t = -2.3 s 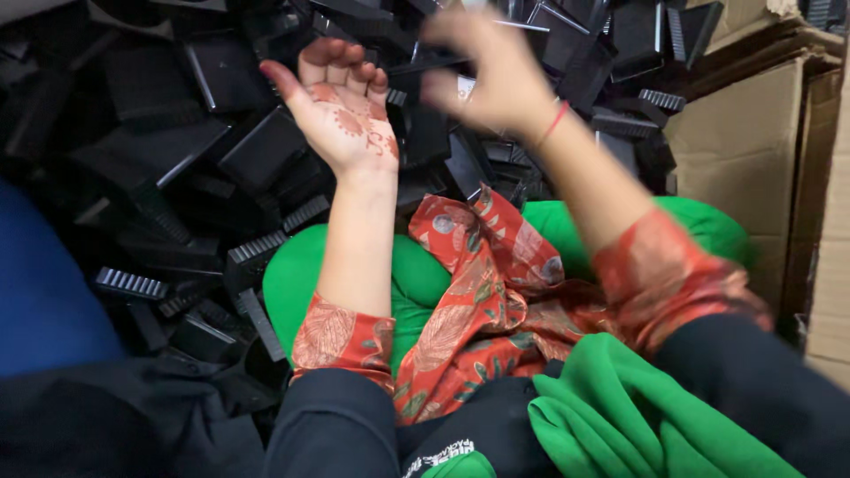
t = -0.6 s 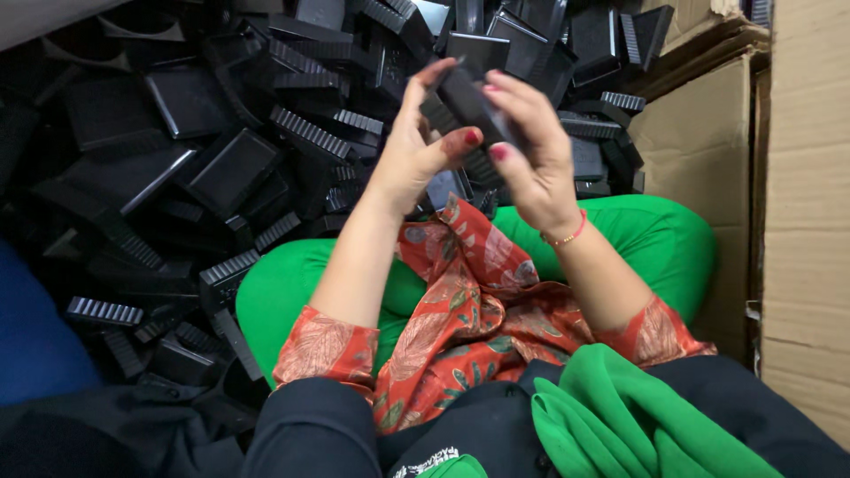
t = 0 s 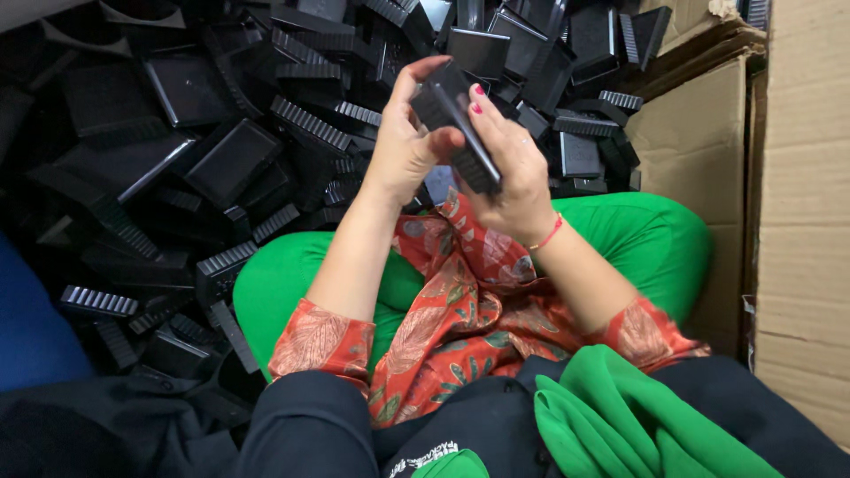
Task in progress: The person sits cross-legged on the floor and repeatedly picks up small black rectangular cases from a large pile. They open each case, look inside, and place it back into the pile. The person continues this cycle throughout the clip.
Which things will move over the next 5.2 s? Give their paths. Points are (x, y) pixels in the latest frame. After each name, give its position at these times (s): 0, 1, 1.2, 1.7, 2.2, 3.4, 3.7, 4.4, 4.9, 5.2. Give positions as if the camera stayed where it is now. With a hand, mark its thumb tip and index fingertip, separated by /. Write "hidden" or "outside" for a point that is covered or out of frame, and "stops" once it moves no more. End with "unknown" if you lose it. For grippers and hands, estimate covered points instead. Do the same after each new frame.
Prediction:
black rectangular plastic case: hidden (457, 110) (464, 104) (408, 104) (408, 104) (438, 111) (432, 159) hidden hidden hidden
left hand: (457, 134)/(442, 57) (232, 69)/(293, 45) (291, 57)/(334, 52) (376, 77)/(411, 84) (372, 82)/(408, 83) (451, 111)/(418, 48) (404, 81)/(397, 103) (215, 70)/(287, 47) (449, 104)/(406, 39) (468, 123)/(416, 40)

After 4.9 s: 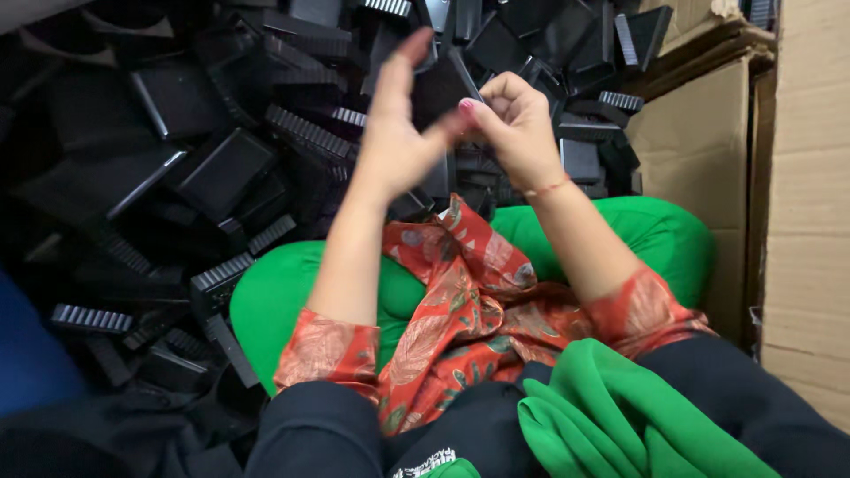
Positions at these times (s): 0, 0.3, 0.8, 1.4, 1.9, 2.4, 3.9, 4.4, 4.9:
black rectangular plastic case: (445, 96) (440, 101) (415, 115) (454, 127) (477, 123) (484, 117) hidden hidden hidden
black ribbed plastic case half: hidden hidden (546, 85) (490, 106) (486, 116) (493, 114) hidden hidden hidden
black rectangular plastic case: hidden hidden hidden hidden hidden hidden (425, 109) (425, 109) (440, 138)
left hand: (449, 109)/(404, 43) (468, 129)/(414, 44) (421, 126)/(422, 71) (465, 142)/(434, 87) (468, 130)/(441, 78) (475, 133)/(459, 58) (242, 78)/(323, 55) (275, 56)/(318, 55) (381, 117)/(359, 71)
right hand: (467, 110)/(475, 109) (521, 104)/(517, 89) (553, 117)/(548, 65) (493, 140)/(489, 87) (508, 134)/(490, 89) (489, 160)/(499, 87) unknown

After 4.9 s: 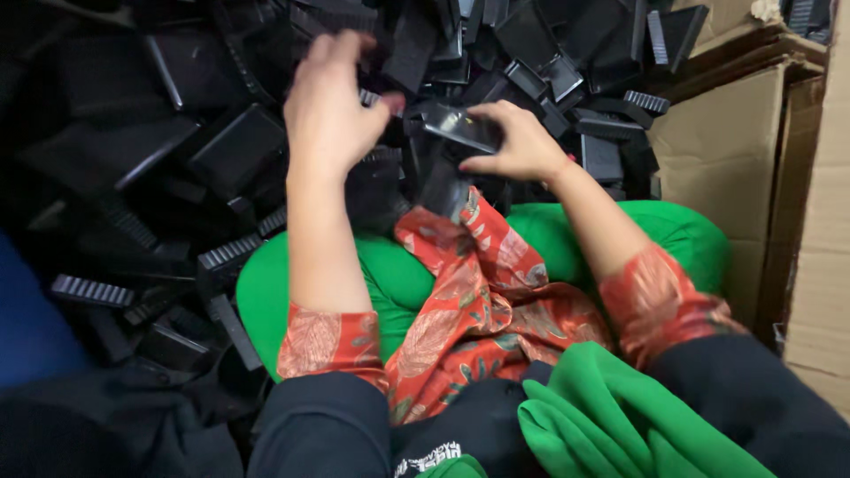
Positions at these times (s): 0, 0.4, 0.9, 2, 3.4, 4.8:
black rectangular plastic case: (461, 127) (595, 96) (512, 91) (505, 124) hidden hidden
left hand: (400, 102)/(382, 52) (385, 91)/(380, 71) (452, 84)/(494, 68) (495, 142)/(476, 49) (246, 35)/(283, 9) (455, 105)/(477, 70)
right hand: (468, 167)/(473, 116) (620, 111)/(555, 112) (508, 133)/(539, 67) (493, 185)/(518, 113) (472, 37)/outside (501, 146)/(520, 91)

